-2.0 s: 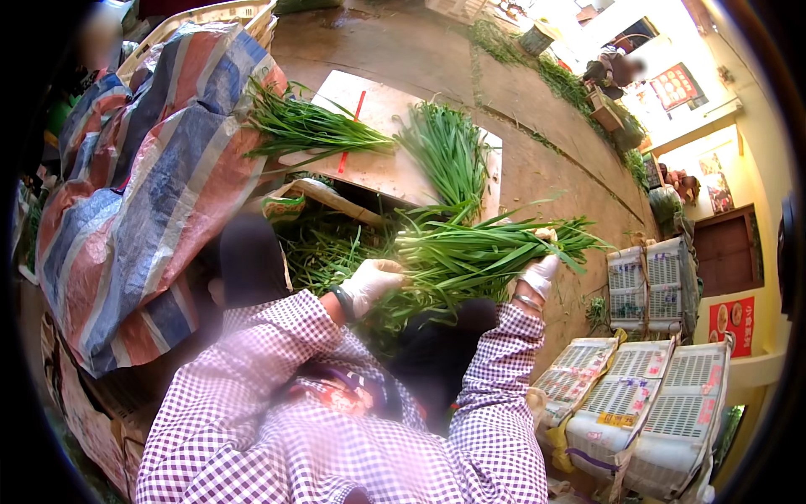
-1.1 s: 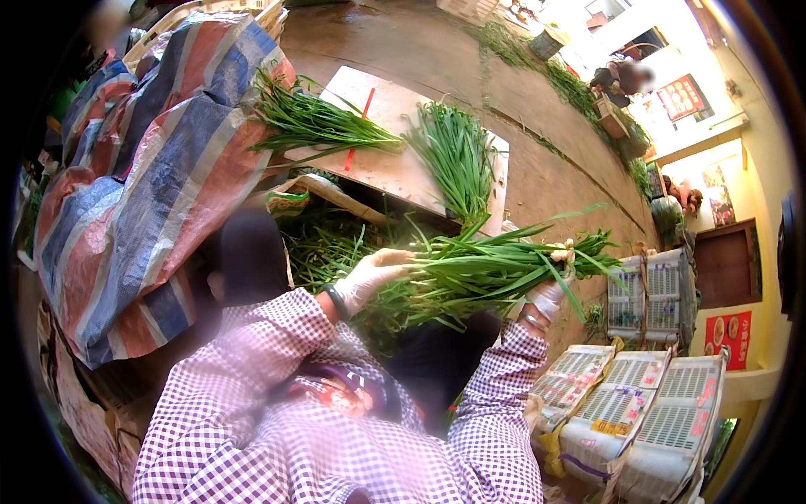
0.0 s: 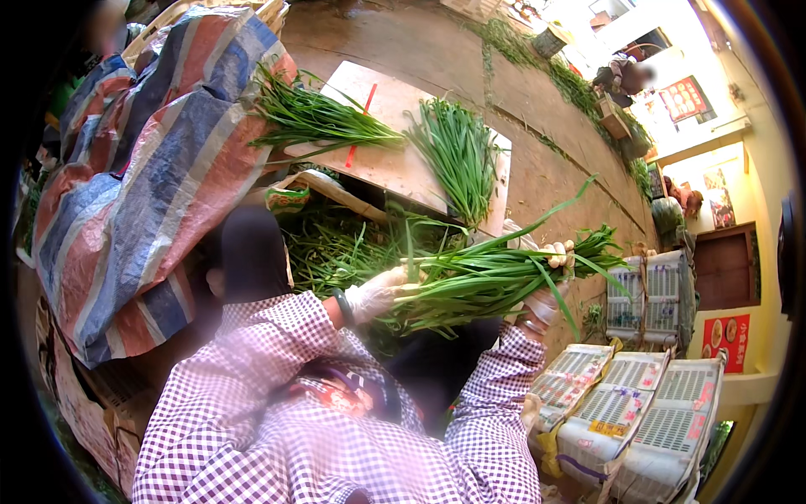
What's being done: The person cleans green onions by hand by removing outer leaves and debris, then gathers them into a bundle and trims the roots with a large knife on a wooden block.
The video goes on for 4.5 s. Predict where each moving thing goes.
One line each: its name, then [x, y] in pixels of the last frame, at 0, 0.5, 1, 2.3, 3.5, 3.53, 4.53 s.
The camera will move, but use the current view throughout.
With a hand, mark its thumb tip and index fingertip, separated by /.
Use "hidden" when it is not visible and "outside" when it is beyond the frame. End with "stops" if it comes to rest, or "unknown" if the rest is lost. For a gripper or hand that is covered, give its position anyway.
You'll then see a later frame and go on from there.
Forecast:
bunch of green onions: [501, 277] [525, 275] [502, 275] [487, 276] [487, 281] [490, 280] [502, 262]
left hand: [415, 283]/[425, 274] [353, 305]/[348, 301] [413, 285]/[413, 281] [402, 267]/[398, 275] [371, 266]/[370, 268] [375, 265]/[374, 266] [375, 261]/[382, 260]
right hand: [573, 255]/[571, 248] [596, 262]/[594, 259] [571, 251]/[569, 243] [548, 253]/[543, 249] [560, 255]/[557, 254] [564, 253]/[560, 252] [562, 263]/[553, 259]

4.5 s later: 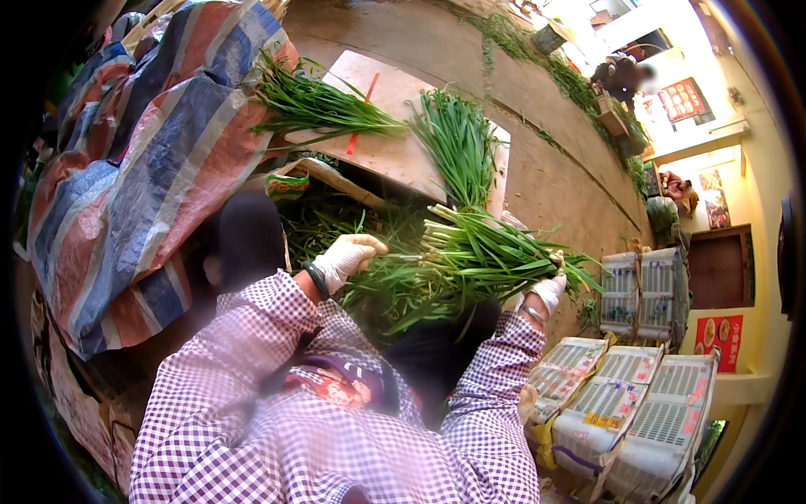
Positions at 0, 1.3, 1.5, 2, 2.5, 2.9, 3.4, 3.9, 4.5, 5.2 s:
bunch of green onions: [501, 252] [501, 251] [501, 254] [499, 253] [491, 246] [486, 242] [486, 246] [496, 256] [492, 256] [478, 253]
left hand: [376, 248]/[383, 247] [416, 269]/[417, 255] [402, 256]/[401, 256] [400, 266]/[406, 255] [407, 267]/[406, 261] [423, 266]/[421, 265] [408, 259]/[407, 263] [375, 254]/[376, 265] [379, 265]/[379, 265] [407, 271]/[409, 273]
right hand: [561, 255]/[552, 251] [567, 245]/[561, 245] [569, 246]/[565, 244] [565, 252]/[555, 245] [557, 257]/[544, 245] [550, 251]/[541, 238] [546, 238]/[538, 229] [560, 249]/[552, 239] [555, 253]/[546, 239] [539, 255]/[531, 245]

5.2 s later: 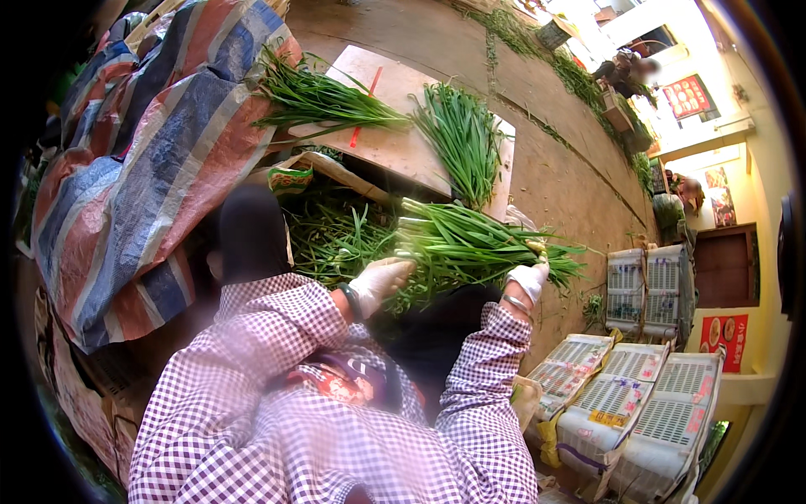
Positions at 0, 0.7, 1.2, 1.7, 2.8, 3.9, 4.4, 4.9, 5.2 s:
left hand: [409, 264]/[411, 265] [389, 276]/[386, 268] [415, 266]/[419, 259] [398, 273]/[396, 268] [419, 283]/[417, 281] [398, 265]/[398, 259] [397, 264]/[397, 258] [411, 266]/[415, 252] [417, 272]/[422, 253]
right hand: [542, 248]/[534, 237] [554, 257]/[547, 245] [546, 252]/[534, 241] [558, 262]/[544, 254] [545, 253]/[530, 242] [544, 247]/[540, 239] [548, 253]/[541, 241] [549, 262]/[539, 251] [544, 258]/[531, 248]

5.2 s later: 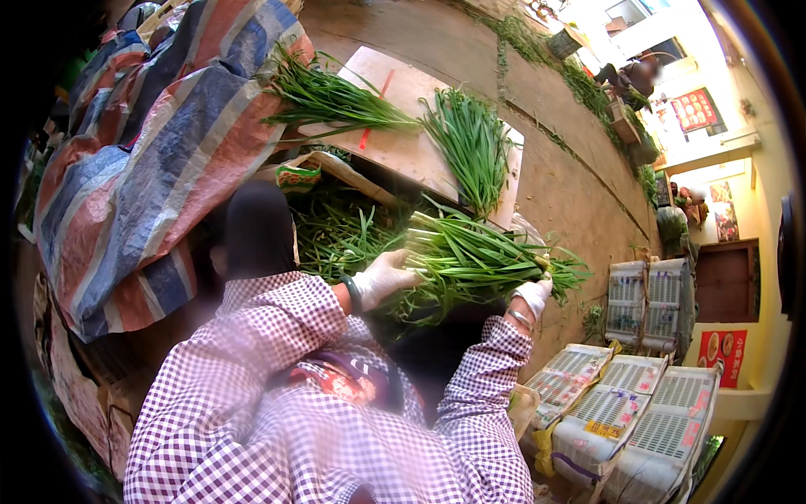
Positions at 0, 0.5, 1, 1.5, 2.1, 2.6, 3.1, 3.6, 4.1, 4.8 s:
bunch of green onions: [487, 258] [486, 258] [492, 266] [492, 268] [493, 283] [488, 281] [480, 270] [455, 205] [324, 200] [274, 212]
left hand: [422, 277]/[428, 259] [415, 272]/[422, 265] [407, 251]/[408, 240] [389, 242]/[388, 244] [399, 239]/[400, 239] [406, 265]/[402, 264] [421, 255]/[419, 250] [429, 257]/[430, 191] [315, 159]/[316, 147] [193, 172]/[204, 175]
right hand: [549, 269]/[536, 259] [550, 268]/[539, 256] [553, 266]/[548, 264] [558, 264]/[555, 261] [568, 273]/[567, 268] [560, 271]/[559, 260] [529, 249]/[526, 237] [429, 211]/[432, 193] [380, 207]/[385, 163] [360, 240]/[361, 231]

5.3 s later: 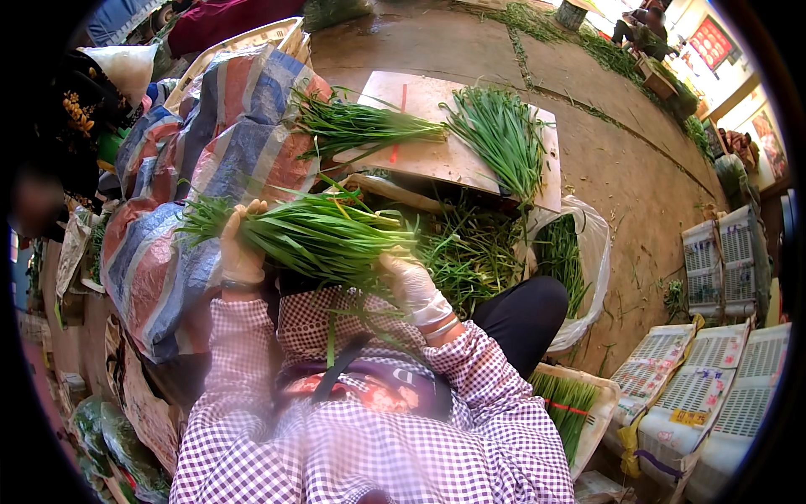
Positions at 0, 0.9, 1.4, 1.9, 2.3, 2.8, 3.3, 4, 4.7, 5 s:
bunch of green onions: [312, 236] [314, 244] [312, 245] [313, 246] [315, 246] [313, 247] [314, 247] [310, 254] [308, 250] [306, 244]
left hand: [237, 212]/[242, 212] [231, 216]/[239, 224] [230, 215]/[238, 228] [232, 214]/[238, 230] [235, 211]/[239, 229] [236, 211]/[240, 229] [236, 211]/[242, 228] [234, 211]/[240, 232] [238, 208]/[242, 229] [250, 201]/[257, 218]
right hand: [385, 256]/[379, 250] [442, 270]/[445, 257] [379, 264]/[385, 252] [373, 274]/[374, 264] [376, 272]/[379, 261] [374, 279]/[374, 268] [430, 252]/[429, 243] [377, 273]/[375, 253] [395, 244]/[386, 227] [389, 247]/[388, 241]

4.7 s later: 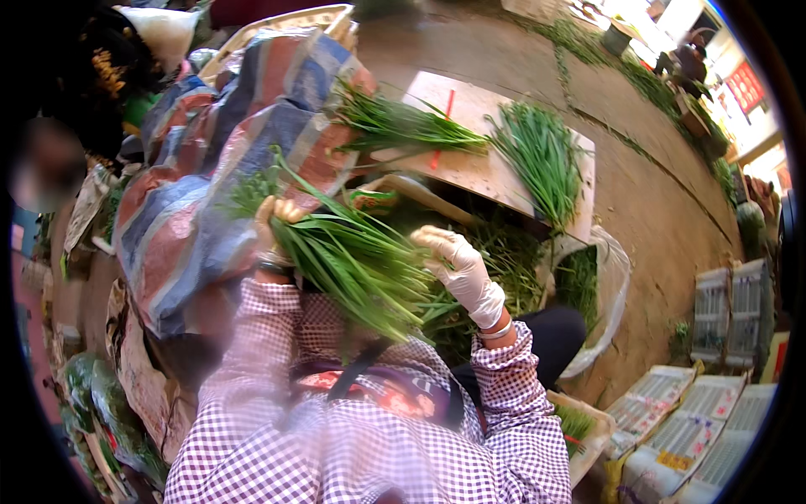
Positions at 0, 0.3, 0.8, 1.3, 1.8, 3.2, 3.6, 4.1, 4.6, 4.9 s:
left hand: [270, 198]/[271, 220] [284, 193]/[289, 212] [280, 201]/[285, 221] [281, 200]/[286, 214] [281, 200]/[286, 213] [280, 202]/[282, 215] [286, 194]/[288, 214] [266, 201]/[270, 215] [272, 204]/[278, 214] [267, 211]/[271, 218]
right hand: [432, 263]/[426, 245] [425, 264]/[426, 259] [465, 277]/[466, 261] [434, 254]/[429, 253] [427, 253]/[426, 249] [420, 258]/[418, 261] [424, 289]/[423, 296] [457, 276]/[458, 279] [417, 265]/[404, 256] [432, 265]/[427, 257]

